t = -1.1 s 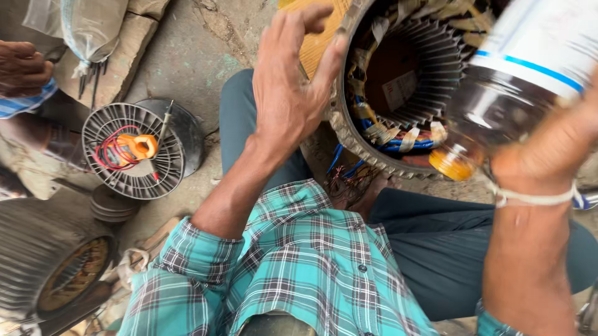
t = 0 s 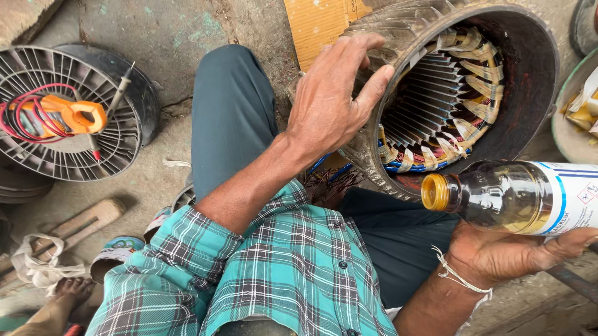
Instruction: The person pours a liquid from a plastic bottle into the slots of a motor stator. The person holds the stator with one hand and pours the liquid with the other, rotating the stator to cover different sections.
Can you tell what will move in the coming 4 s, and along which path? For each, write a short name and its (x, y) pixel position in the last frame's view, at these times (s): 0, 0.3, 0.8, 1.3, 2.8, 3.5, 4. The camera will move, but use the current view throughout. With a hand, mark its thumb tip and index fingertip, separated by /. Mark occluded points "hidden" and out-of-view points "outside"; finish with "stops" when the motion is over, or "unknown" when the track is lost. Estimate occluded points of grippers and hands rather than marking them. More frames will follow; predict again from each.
plastic bottle with white label: (523, 197) (523, 194) (538, 210) (546, 228) (528, 189) (570, 222) (569, 217)
motor stator in ribbed metal housing: (439, 98) (436, 95) (448, 92) (455, 99) (444, 90) (450, 94) (452, 96)
right hand: (579, 237)/(585, 186) (581, 241)/outside (594, 251)/outside (596, 274)/outside (550, 255)/outside (585, 281)/outside (591, 274)/outside

